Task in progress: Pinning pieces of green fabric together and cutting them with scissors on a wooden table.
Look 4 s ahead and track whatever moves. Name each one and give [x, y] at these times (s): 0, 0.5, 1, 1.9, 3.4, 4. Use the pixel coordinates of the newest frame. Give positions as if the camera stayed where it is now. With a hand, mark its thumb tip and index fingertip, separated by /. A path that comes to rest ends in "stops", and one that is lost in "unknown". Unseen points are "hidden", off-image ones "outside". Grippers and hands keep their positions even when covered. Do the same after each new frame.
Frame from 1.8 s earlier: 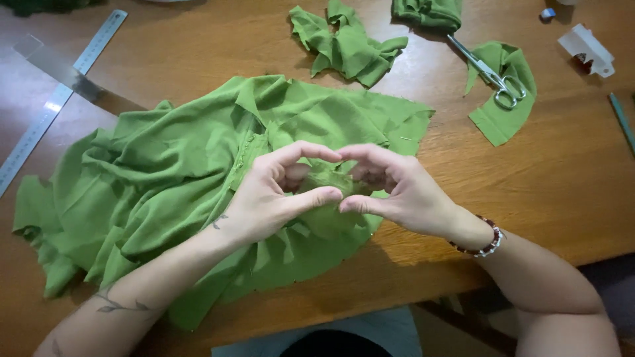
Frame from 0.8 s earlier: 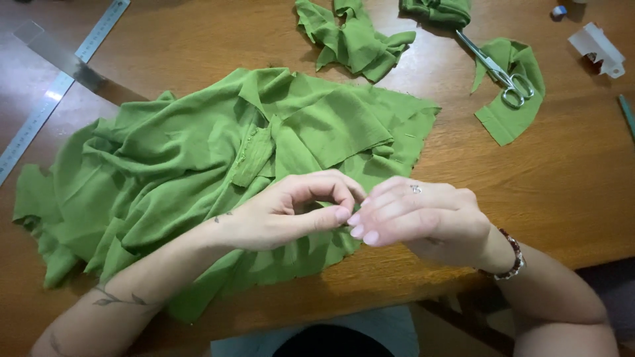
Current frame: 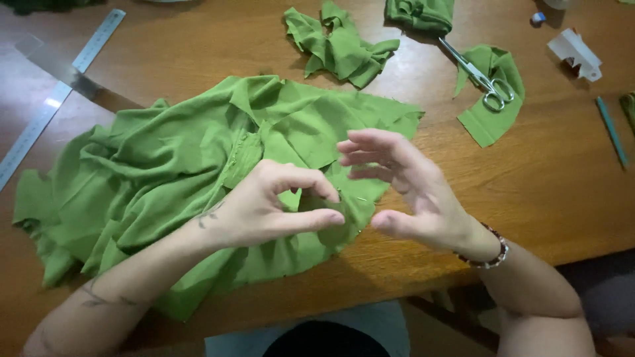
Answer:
long green fabric strip with frayed end: [319, 203] [349, 159] [332, 187] [302, 193] [303, 166] [295, 162]
left hand: [341, 223]/[333, 217] [307, 191]/[293, 181] [44, 264]/[114, 181] [198, 210]/[192, 214] [337, 171]/[334, 183] [336, 170]/[330, 182]
right hand: [369, 219]/[348, 146] [460, 133]/[463, 125] outside [446, 158]/[448, 143] [376, 220]/[354, 211] [377, 216]/[353, 205]

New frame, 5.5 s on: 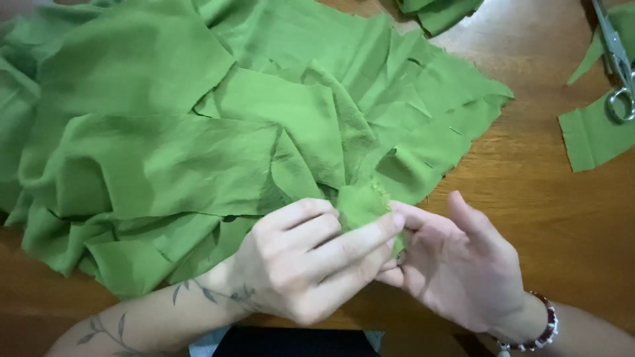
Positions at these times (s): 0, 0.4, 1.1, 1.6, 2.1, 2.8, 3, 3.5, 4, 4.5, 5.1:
long green fabric strip with frayed end: [283, 178] [298, 182] [300, 186] [313, 174] [306, 196] [345, 218] [345, 223] [346, 220] [313, 217] [328, 179] [344, 220]
left hand: [382, 258]/[382, 239] [388, 261]/[379, 274] [392, 271]/[371, 287] [362, 199]/[364, 200] [398, 302]/[352, 278] [349, 188]/[302, 227] [348, 186]/[308, 226] [348, 183]/[348, 193] [348, 240]/[367, 205] [337, 212]/[353, 190] [372, 236]/[397, 223]
right hand: [447, 200]/[374, 213] [436, 230]/[363, 227] [455, 255]/[368, 233] [488, 231]/[423, 195] [539, 216]/[484, 180] [445, 250]/[451, 190] [473, 197]/[408, 181] [446, 206]/[413, 180] [458, 211]/[442, 192] [444, 216]/[450, 196] [447, 208]/[411, 187]

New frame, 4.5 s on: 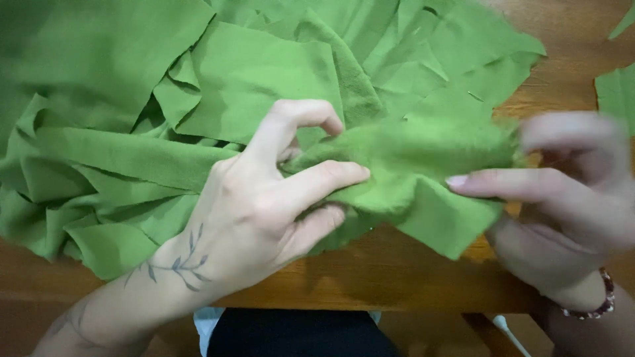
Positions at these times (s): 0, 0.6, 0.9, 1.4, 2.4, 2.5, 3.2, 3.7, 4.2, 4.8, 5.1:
long green fabric strip with frayed end: [327, 157] [345, 202] [349, 189] [342, 201] [295, 197] stops
wide green fabric strip: [278, 79] [278, 79] [278, 79] [278, 79] [278, 79] [278, 79] [278, 79] [278, 79] [308, 48] [317, 29] [323, 30]
left hand: [337, 196]/[356, 172] [379, 227]/[407, 209] [367, 198]/[357, 241] [341, 172]/[327, 223] [185, 195]/[141, 231] [56, 165]/[70, 174] outside [276, 107]/[267, 98] [239, 82]/[214, 50] [197, 45]/[184, 3] [252, 70]/[247, 72]
right hand: [459, 197]/[469, 176] [463, 188]/[420, 164] [468, 184]/[417, 173] [459, 171]/[419, 176] [466, 301]/[476, 282] [454, 296]/[466, 276] [532, 154]/[498, 194] [371, 111]/[382, 70] outside/[431, 24] outside outside/[523, 36]

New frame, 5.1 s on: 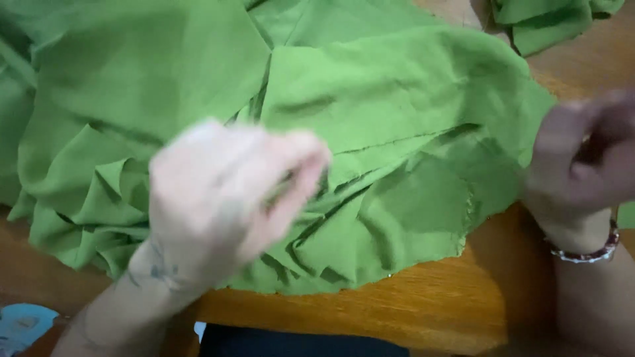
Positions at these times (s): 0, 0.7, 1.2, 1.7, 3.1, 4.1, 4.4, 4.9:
long green fabric strip with frayed end: [322, 243] [322, 243] [322, 243] [322, 243] [322, 243] [340, 254] [346, 265] [332, 274]
left hand: [322, 153]/[317, 154] [322, 167]/[285, 218] [327, 160]/[295, 203] [355, 185]/[334, 161] [366, 251]/[295, 238] [355, 279]/[363, 288] [361, 275]/[361, 284] [339, 308]/[354, 310]
right hand: [573, 96]/[576, 137] outside/[614, 101] outside/[622, 90] outside/[614, 91] outside/[600, 106] [548, 301]/[558, 283] [537, 301]/[525, 302] [562, 270]/[554, 274]

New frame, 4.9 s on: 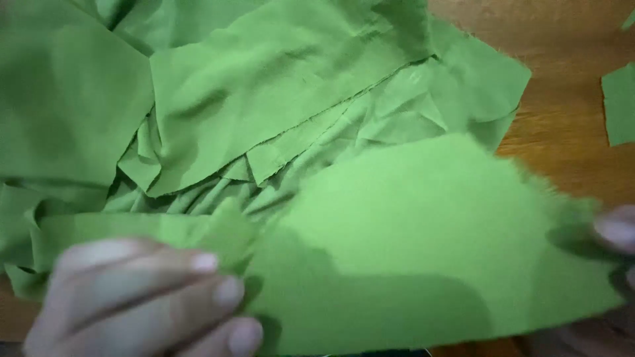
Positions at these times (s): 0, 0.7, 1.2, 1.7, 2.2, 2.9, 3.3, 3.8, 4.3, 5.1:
long green fabric strip with frayed end: [298, 263] [295, 198] [298, 200] [304, 200] [307, 217] [315, 228] [373, 136] [390, 104] [414, 130] [435, 160]
large pinned green garment: [84, 109] [84, 109] [84, 109] [84, 109] [84, 109] [84, 109] [84, 109] [84, 109] [84, 109] [127, 93]
left hand: [266, 304]/[268, 306] [297, 247]/[302, 244] [289, 244]/[300, 242] [298, 259]/[306, 254] [295, 217]/[304, 182] [299, 227]/[311, 202] [414, 74]/[390, 98] [438, 47]/[424, 8] [531, 119]/[527, 117] [534, 119]/[591, 133]
right hand: [547, 204]/[539, 210] [469, 245]/[463, 235] [465, 247]/[456, 240] [479, 266]/[474, 253] [455, 199]/[456, 189] [508, 206]/[509, 195] [578, 165]/[575, 160] [549, 119]/[555, 113] [556, 153]/[556, 131] [549, 170]/[580, 105]

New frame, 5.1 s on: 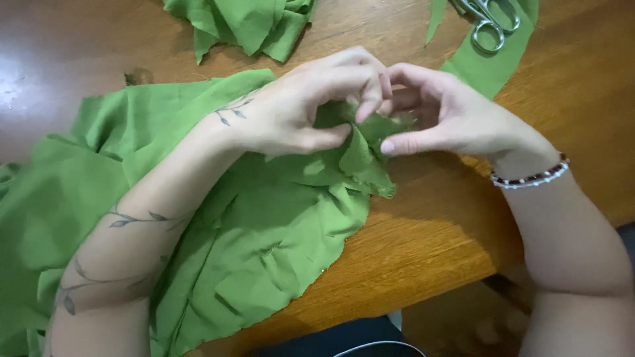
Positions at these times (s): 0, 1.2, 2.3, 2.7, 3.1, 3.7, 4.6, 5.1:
long green fabric strip with frayed end: [283, 167] [296, 165] [310, 144] [311, 141] [314, 149] [307, 157] [308, 146] [310, 143]
large pinned green garment: [104, 188] [121, 181] [121, 166] [122, 161] [117, 165] [106, 182] [99, 175] [110, 171]
left hand: [340, 123]/[359, 122] [391, 107]/[376, 107] [348, 101]/[325, 103] [348, 100]/[327, 96] [353, 103]/[335, 78] [352, 108]/[359, 98] [363, 111]/[363, 99] [365, 114]/[363, 93]
right hand: [384, 151]/[381, 105] [385, 158]/[390, 95] [406, 115]/[431, 97] [403, 117]/[425, 101] [381, 109]/[392, 81] [392, 106]/[389, 100] [386, 116]/[388, 80] [386, 116]/[389, 82]

